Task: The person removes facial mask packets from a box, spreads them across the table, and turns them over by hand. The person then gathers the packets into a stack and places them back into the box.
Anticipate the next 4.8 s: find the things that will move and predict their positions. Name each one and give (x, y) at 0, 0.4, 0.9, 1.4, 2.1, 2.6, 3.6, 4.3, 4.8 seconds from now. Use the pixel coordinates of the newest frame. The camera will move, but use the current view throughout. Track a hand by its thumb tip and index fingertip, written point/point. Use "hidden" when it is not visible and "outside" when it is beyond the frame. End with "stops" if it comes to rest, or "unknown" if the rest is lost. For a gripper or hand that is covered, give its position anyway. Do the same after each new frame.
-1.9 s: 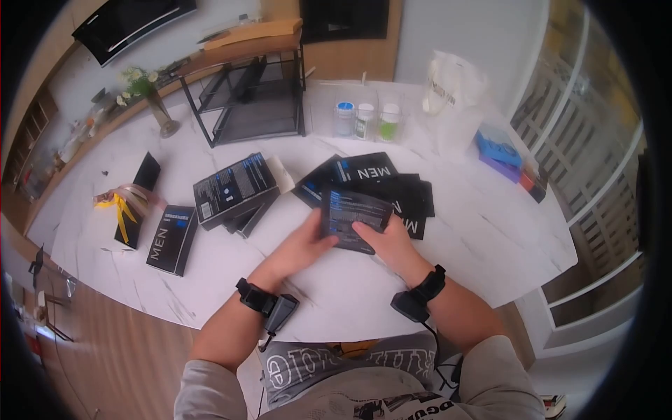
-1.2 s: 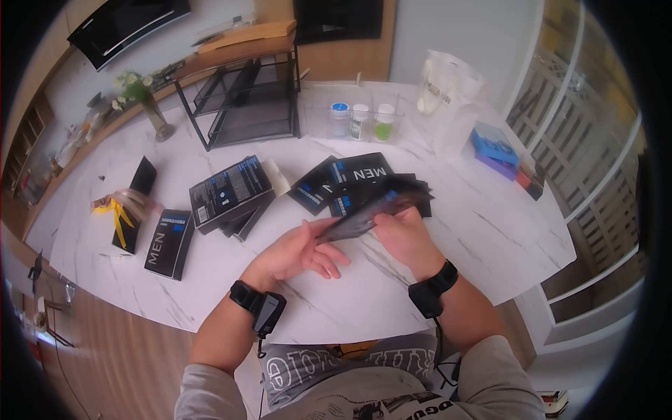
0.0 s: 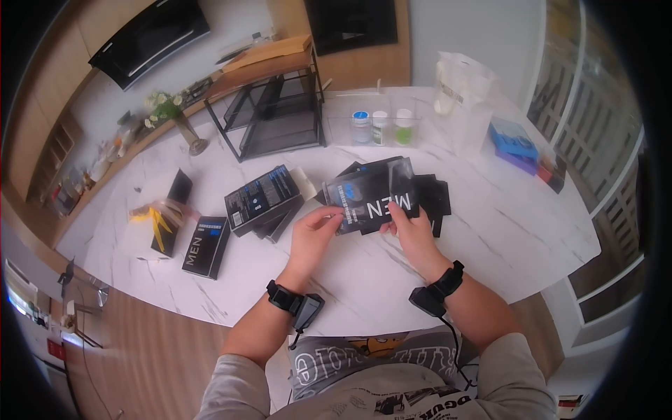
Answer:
open black mask box: (264, 198) (264, 198) (272, 195) (302, 208) (334, 211) (290, 195) (265, 205) stops
bunch of black MEN mask packets: (417, 215) (417, 215) (417, 215) (417, 215) (417, 215) (396, 213) (376, 245) (379, 251) (383, 248)
left hand: (339, 219)/(341, 212) (294, 201)/(291, 188) (263, 225)/(257, 181) (288, 246)/(298, 185) (320, 252)/(323, 192) (280, 236)/(272, 179) (357, 260)/(360, 225) (352, 268)/(351, 220) (356, 264)/(362, 254)
right hand: (391, 205)/(385, 205) (397, 199)/(392, 198) (400, 198)/(392, 199) (399, 200)/(389, 199) (393, 205)/(390, 193) (410, 191)/(407, 187) (382, 264)/(370, 251) (402, 247)/(397, 230) (395, 229)/(380, 212)

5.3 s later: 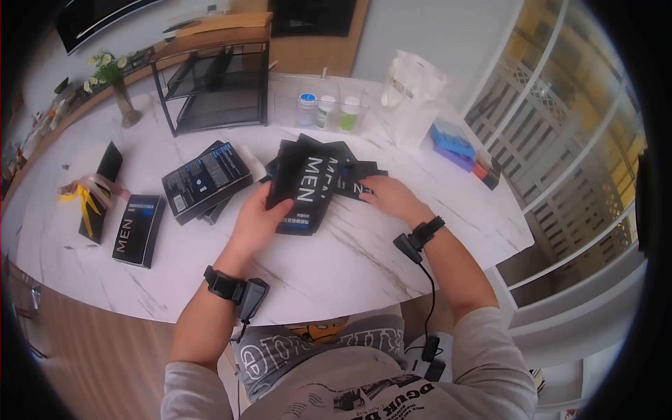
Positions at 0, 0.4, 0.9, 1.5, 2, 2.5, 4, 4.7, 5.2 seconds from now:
bunch of black MEN mask packets: (302, 187) (299, 179) (312, 186) (303, 175) (304, 179) (302, 177) (308, 167) (318, 167) (310, 174)
left hand: (290, 203)/(290, 186) (285, 196)/(289, 185) (289, 202)/(299, 193) (285, 192)/(283, 181) (283, 197)/(284, 192) (277, 198)/(276, 167) (288, 196)/(292, 186) (293, 212)/(298, 194) (306, 207)/(316, 204)
right hand: (364, 194)/(362, 182) (381, 192)/(369, 188) (349, 184)/(338, 160) (310, 201)/(311, 180) (327, 195)/(323, 177) (327, 195)/(324, 182) (336, 191)/(327, 185) (338, 189)/(328, 184) (332, 196)/(321, 193)

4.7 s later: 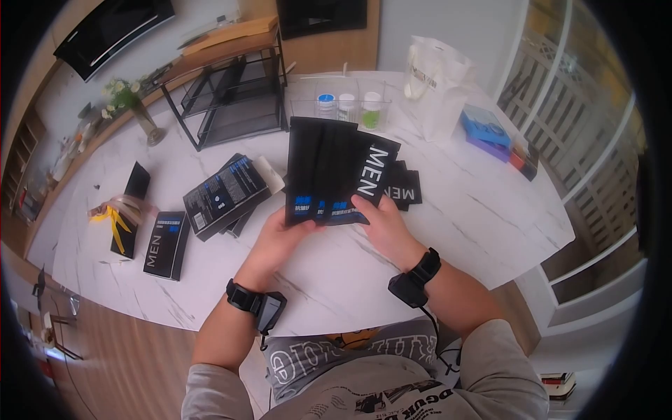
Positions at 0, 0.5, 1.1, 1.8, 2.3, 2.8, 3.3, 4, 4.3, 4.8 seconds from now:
bunch of black MEN mask packets: (337, 173) (328, 181) (325, 176) stops
left hand: (310, 225)/(315, 205) (320, 220)/(333, 215) (307, 210)/(321, 208) (306, 210)/(316, 205) stops

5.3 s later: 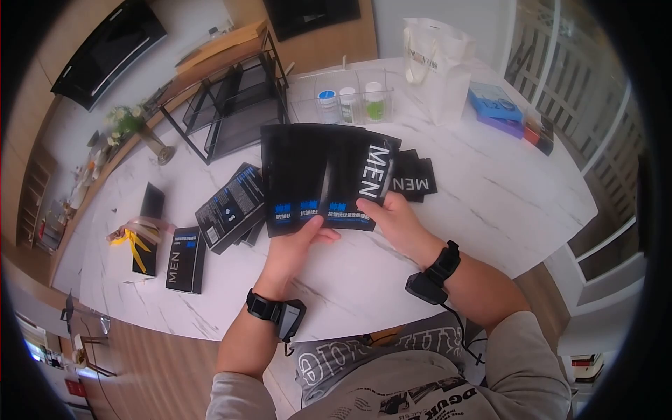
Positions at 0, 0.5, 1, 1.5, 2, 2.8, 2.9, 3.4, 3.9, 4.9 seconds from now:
bunch of black MEN mask packets: (327, 177) (325, 178) (323, 177) (323, 177) (323, 176) (335, 201) (335, 204) (332, 211) (337, 223) (342, 231)
left hand: (318, 217)/(324, 208) (319, 219)/(323, 210) (320, 220)/(323, 212) (318, 218)/(323, 211) (316, 217)/(320, 210) (320, 226)/(315, 203) (324, 227)/(317, 202) (312, 224)/(310, 214) (318, 234)/(323, 215) (318, 239)/(322, 219)
right hand: (360, 204)/(352, 201) (359, 201)/(353, 203) (359, 203)/(352, 201) (359, 203)/(352, 202) (359, 205)/(352, 201) (358, 216)/(348, 199) (359, 216)/(349, 201) (358, 214)/(352, 199) (357, 227)/(343, 208) (354, 235)/(340, 212)

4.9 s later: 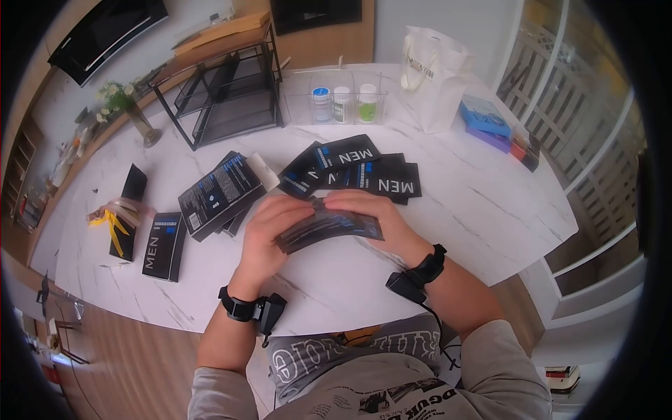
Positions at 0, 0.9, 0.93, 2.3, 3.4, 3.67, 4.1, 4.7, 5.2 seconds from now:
bunch of black MEN mask packets: (329, 226) (325, 213) (324, 215) (299, 212) (335, 271) (328, 246) (309, 187) (323, 186) (332, 186)
left hand: (304, 232)/(310, 211) (305, 220)/(305, 190) (305, 222)/(307, 198) (251, 182)/(294, 198) (310, 257)/(322, 230) (303, 241)/(310, 221) (283, 198)/(280, 181) (294, 207)/(294, 188) (298, 221)/(303, 197)
right hand: (340, 230)/(328, 206) (342, 220)/(336, 211) (342, 222)/(335, 210) (366, 182)/(349, 175) (349, 272)/(334, 254) (342, 236)/(332, 203) (362, 235)/(326, 189) (344, 208)/(337, 186) (351, 199)/(342, 179)

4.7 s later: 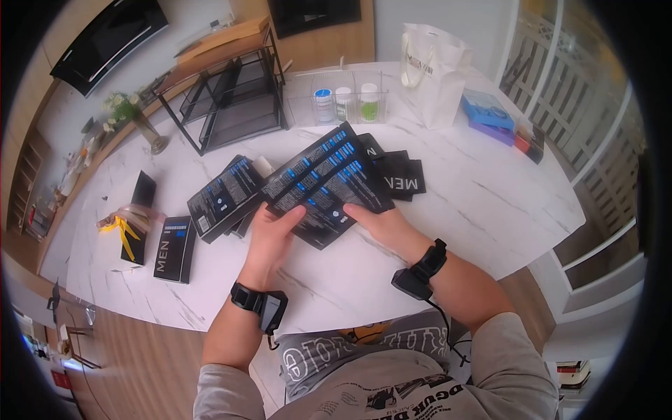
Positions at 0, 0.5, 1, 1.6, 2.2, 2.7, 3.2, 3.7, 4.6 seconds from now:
bunch of black MEN mask packets: (327, 185) (335, 185) (333, 224) (327, 221) (326, 204) (331, 202) (335, 205) (345, 224) (330, 188)
left hand: (299, 207)/(299, 188) (303, 220)/(308, 196) (287, 198)/(316, 211) (275, 191)/(314, 206) (306, 224)/(316, 217) (298, 223)/(312, 217) (326, 229)/(323, 199) (313, 220)/(337, 214) (303, 211)/(286, 181)
right hand: (347, 206)/(340, 184) (353, 196)/(345, 178) (350, 205)/(343, 181) (357, 190)/(341, 199) (345, 208)/(339, 201) (350, 208)/(345, 196) (340, 211)/(336, 193) (352, 223)/(348, 216) (342, 206)/(335, 199)

